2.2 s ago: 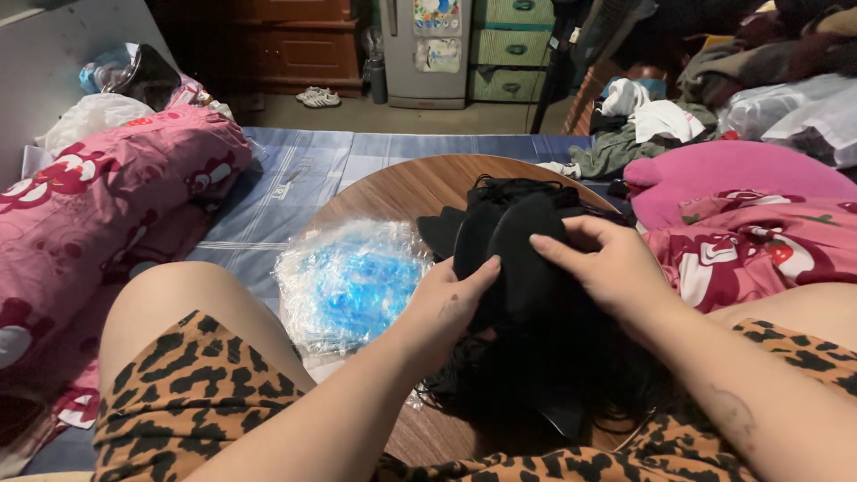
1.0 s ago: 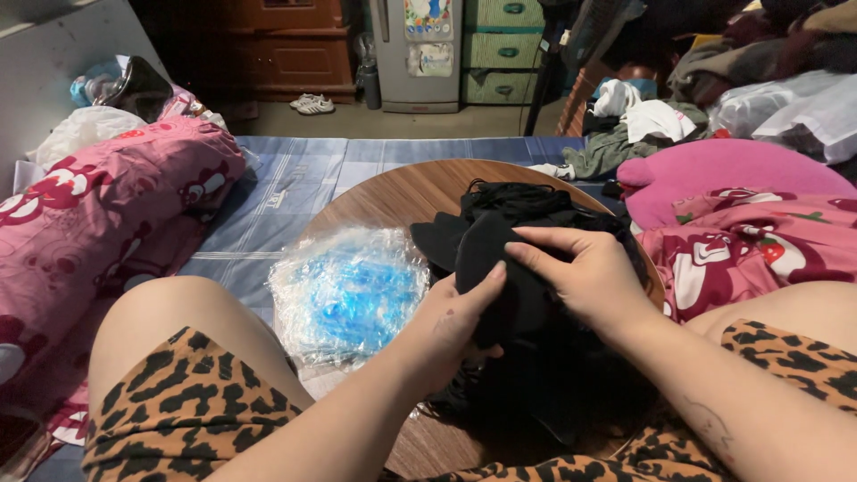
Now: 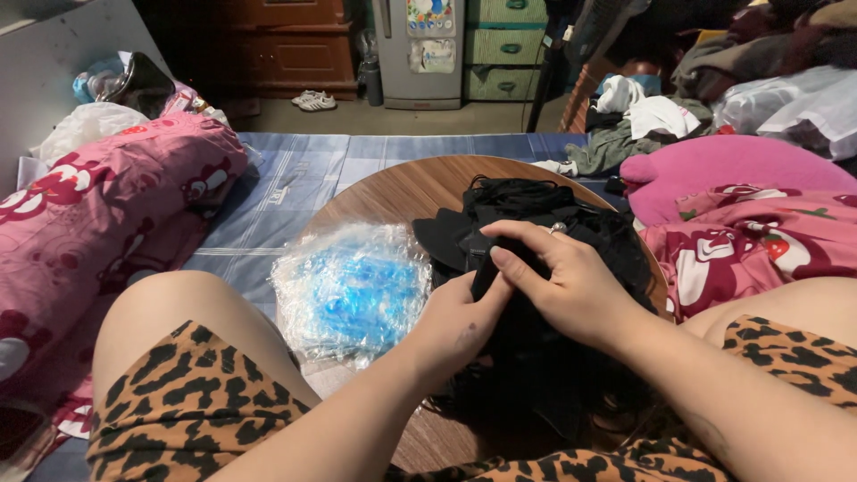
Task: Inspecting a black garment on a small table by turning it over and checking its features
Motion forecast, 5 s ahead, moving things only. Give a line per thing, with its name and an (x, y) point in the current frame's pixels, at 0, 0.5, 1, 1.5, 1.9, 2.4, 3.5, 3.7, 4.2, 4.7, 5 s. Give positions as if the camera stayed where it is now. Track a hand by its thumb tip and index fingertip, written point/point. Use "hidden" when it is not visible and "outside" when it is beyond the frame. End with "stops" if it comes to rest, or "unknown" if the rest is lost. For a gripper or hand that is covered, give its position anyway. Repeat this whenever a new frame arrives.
stack of black face masks: (495, 274) (478, 247) (437, 237) (427, 238) (433, 240) (431, 241) (454, 247) (453, 248) (479, 259) (507, 273) (506, 271)
black face mask: hidden hidden (536, 382) (529, 389) (528, 386) (530, 367) (491, 259) (488, 257) (515, 254) (512, 271) hidden
left hand: (515, 272)/(508, 311) (465, 228)/(474, 271) (410, 207)/(433, 239) (397, 213)/(430, 240) (406, 216)/(436, 247) (407, 216)/(438, 249) (471, 234)/(476, 257) (474, 230)/(482, 254) (472, 231)/(504, 276) (447, 222)/(501, 270) (517, 255)/(520, 285)
right hand: (495, 249)/(482, 225) (519, 267)/(519, 207) (527, 253)/(544, 214) (514, 403)/(508, 363) (518, 416)/(504, 372) (520, 331)/(507, 327) (531, 234)/(542, 247) (528, 229)/(552, 215) (534, 221)/(540, 221) (520, 237)/(525, 230) (519, 240)/(523, 229)

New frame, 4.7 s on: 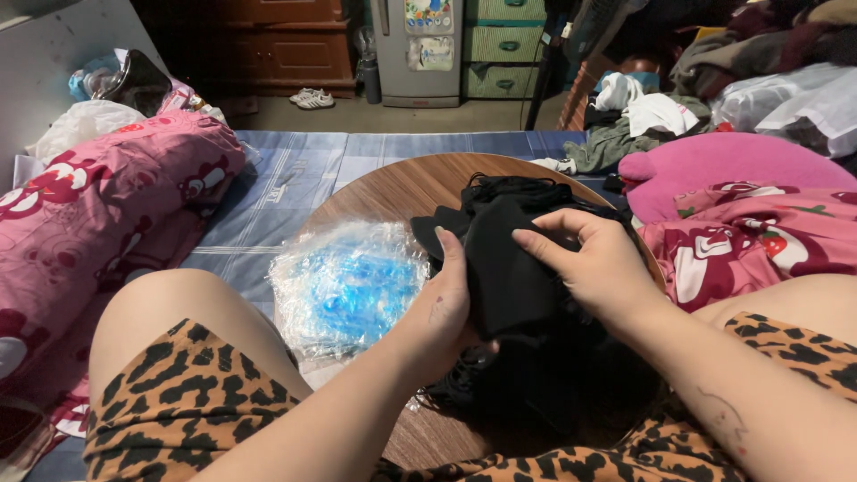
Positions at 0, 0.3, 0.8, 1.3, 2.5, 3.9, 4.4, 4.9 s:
stack of black face masks: (506, 270) (505, 268) (497, 264) (492, 275) (428, 237) (431, 236) (451, 246) (487, 263)
black face mask: hidden hidden hidden hidden (535, 386) (492, 288) (510, 250) (497, 259)
left hand: (446, 218)/(500, 267) (516, 252)/(519, 282) (522, 272)/(513, 299) (509, 271)/(502, 306) (399, 214)/(427, 246) (404, 211)/(430, 242) (448, 221)/(466, 254) (445, 223)/(495, 261)
right hand: (519, 234)/(524, 227) (518, 237)/(522, 226) (510, 236)/(506, 205) (510, 248)/(487, 222) (512, 369)/(506, 337) (522, 250)/(536, 246) (533, 211)/(542, 201) (505, 247)/(521, 226)

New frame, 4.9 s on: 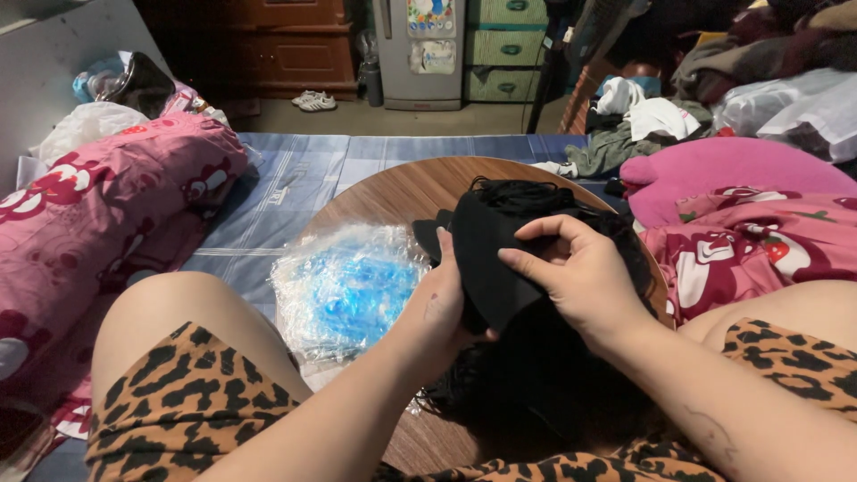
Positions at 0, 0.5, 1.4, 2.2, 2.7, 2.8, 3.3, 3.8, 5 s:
stack of black face masks: (487, 265) (492, 263) (480, 251) (494, 258) (497, 265) (492, 255) (448, 237) (444, 239) (441, 238)
black face mask: hidden hidden hidden hidden hidden hidden (538, 385) (537, 388) (484, 310)
left hand: (446, 226)/(496, 264) (433, 218)/(487, 257) (468, 239)/(478, 265) (515, 265)/(506, 297) (509, 262)/(502, 299) (498, 251)/(495, 290) (417, 213)/(433, 253) (415, 218)/(439, 251) (415, 212)/(435, 244)
right hand: (505, 249)/(521, 228) (504, 256)/(522, 238) (530, 226)/(541, 235) (522, 242)/(519, 192) (506, 253)/(496, 196) (508, 267)/(509, 197) (516, 293)/(518, 272) (522, 404)/(485, 365) (504, 273)/(507, 265)

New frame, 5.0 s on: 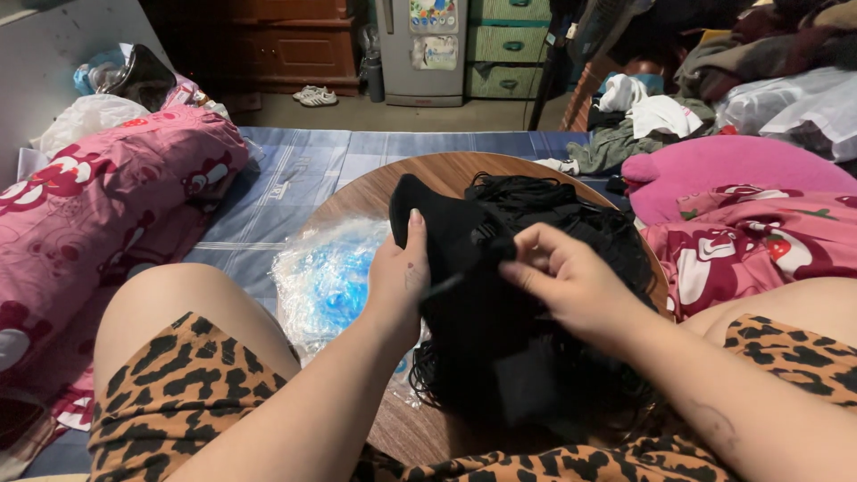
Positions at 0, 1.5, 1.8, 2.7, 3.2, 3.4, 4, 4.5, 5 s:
stack of black face masks: (442, 233) (471, 252) (479, 250) (494, 261) (502, 275) (499, 275) (465, 240) (436, 233) (435, 236)
black face mask: (485, 305) (501, 255) (503, 254) hidden hidden hidden hidden hidden hidden
left hand: (416, 206)/(436, 239) (493, 233)/(494, 254) (477, 235)/(484, 254) (519, 263)/(513, 292) (532, 276)/(519, 308) (524, 276)/(514, 312) (450, 221)/(461, 259) (415, 210)/(432, 240) (411, 215)/(432, 230)
right hand: (505, 269)/(507, 261) (540, 228)/(547, 236) (539, 222)/(547, 229) (521, 248)/(513, 225) (513, 247)/(497, 223) (515, 245)/(496, 224) (526, 262)/(530, 244) (505, 338)/(496, 317) (523, 423)/(493, 393)

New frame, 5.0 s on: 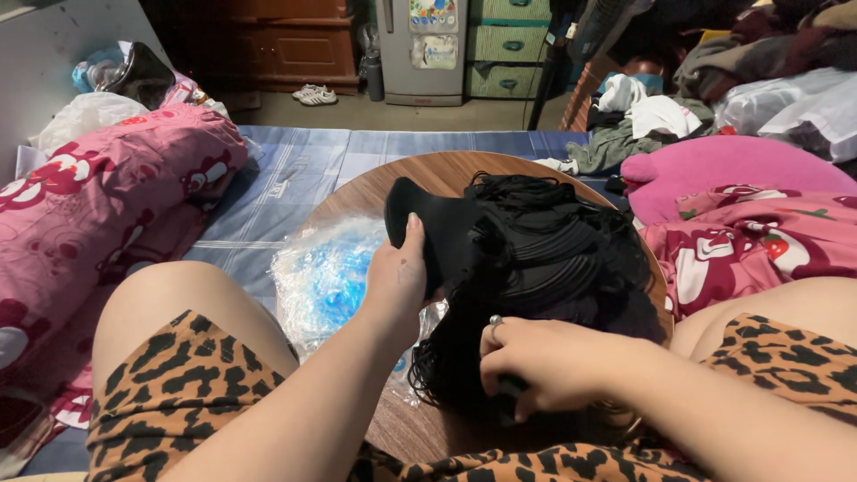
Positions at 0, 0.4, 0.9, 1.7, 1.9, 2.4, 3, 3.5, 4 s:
stack of black face masks: (437, 236) (442, 236) (444, 237) (442, 234) (425, 239) (419, 231) (448, 237) (460, 245) (482, 260)
black face mask: (529, 391) (529, 393) (517, 364) (504, 251) (548, 227) (551, 226) (549, 220) (564, 188) (514, 251)
left hand: (412, 215)/(433, 230) (420, 217)/(439, 233) (424, 213)/(441, 244) (437, 216)/(453, 246) (403, 216)/(419, 240) (393, 206)/(407, 228) (429, 212)/(441, 240) (450, 216)/(451, 249) (475, 219)/(493, 262)
right hand: (524, 423)/(494, 393) (522, 416)/(503, 398) (490, 347)/(488, 334) (549, 219)/(556, 229) (586, 207)/(596, 217) (560, 231)/(586, 195) (543, 248)/(571, 196) (604, 173)/(605, 178) (525, 231)/(532, 220)

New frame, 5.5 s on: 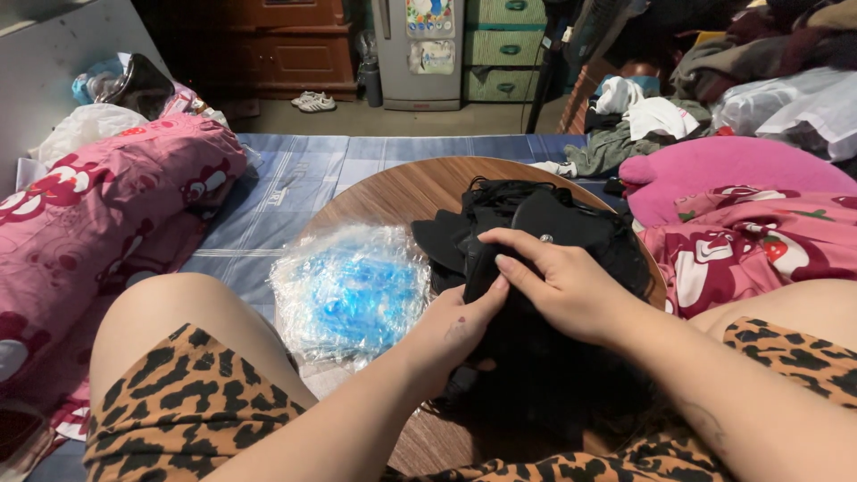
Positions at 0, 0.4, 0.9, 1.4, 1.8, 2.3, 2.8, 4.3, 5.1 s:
stack of black face masks: (490, 278) (482, 263) (461, 252) (471, 259) (479, 265) (494, 274) (502, 275) (494, 274) (424, 235)
black face mask: (552, 221) (552, 221) (549, 224) (554, 228) (586, 188) (505, 266) (505, 272) hidden hidden
left hand: (515, 276)/(511, 312) (480, 232)/(481, 273) (451, 224)/(459, 254) (462, 238)/(467, 271) (467, 244)/(479, 272) (444, 219)/(491, 263) (439, 209)/(487, 253) (520, 276)/(510, 308) (413, 207)/(428, 238)
right hand: (501, 254)/(479, 228) (516, 270)/(512, 219) (539, 223)/(546, 195) (559, 238)/(577, 202) (612, 179)/(617, 179) (512, 245)/(514, 230) (512, 249)/(512, 229) (504, 265)/(492, 220) (515, 299)/(513, 281)

